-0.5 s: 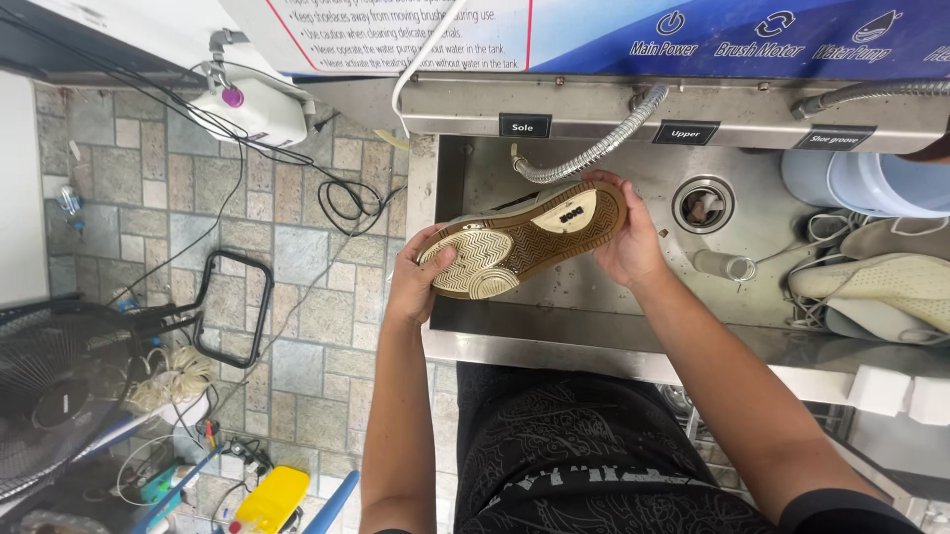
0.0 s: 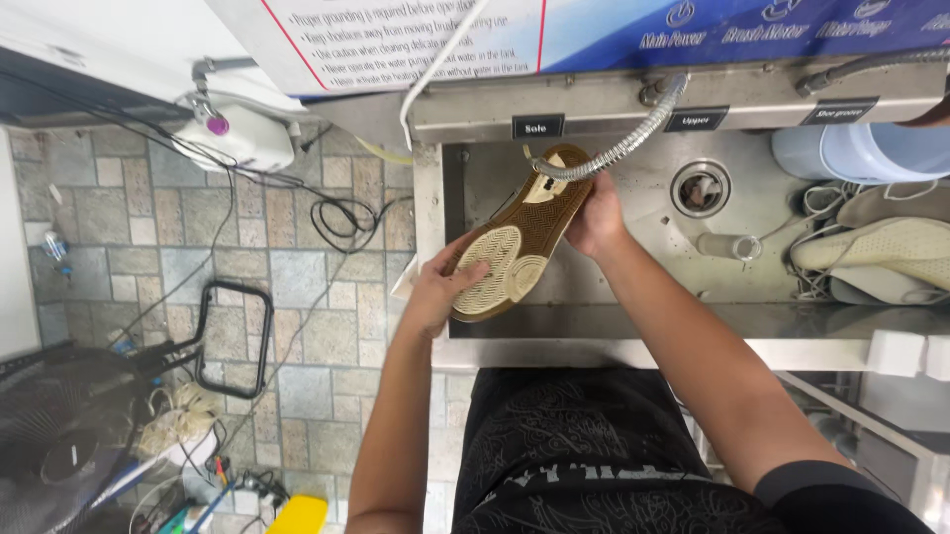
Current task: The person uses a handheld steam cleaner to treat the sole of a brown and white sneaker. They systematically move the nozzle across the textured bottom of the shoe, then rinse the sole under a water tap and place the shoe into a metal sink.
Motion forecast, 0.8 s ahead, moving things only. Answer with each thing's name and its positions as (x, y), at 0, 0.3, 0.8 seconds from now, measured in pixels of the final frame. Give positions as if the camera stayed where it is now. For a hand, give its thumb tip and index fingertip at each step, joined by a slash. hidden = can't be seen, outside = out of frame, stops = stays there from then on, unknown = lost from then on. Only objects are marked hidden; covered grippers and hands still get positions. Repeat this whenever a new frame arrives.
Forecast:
brown and white sneaker: (522, 234) (506, 197) (512, 202)
left hand: (486, 266)/(478, 232) (477, 216)/(480, 203) (482, 240)/(468, 202)
right hand: (592, 158)/(555, 152) (559, 115)/(523, 121) (577, 123)/(547, 126)

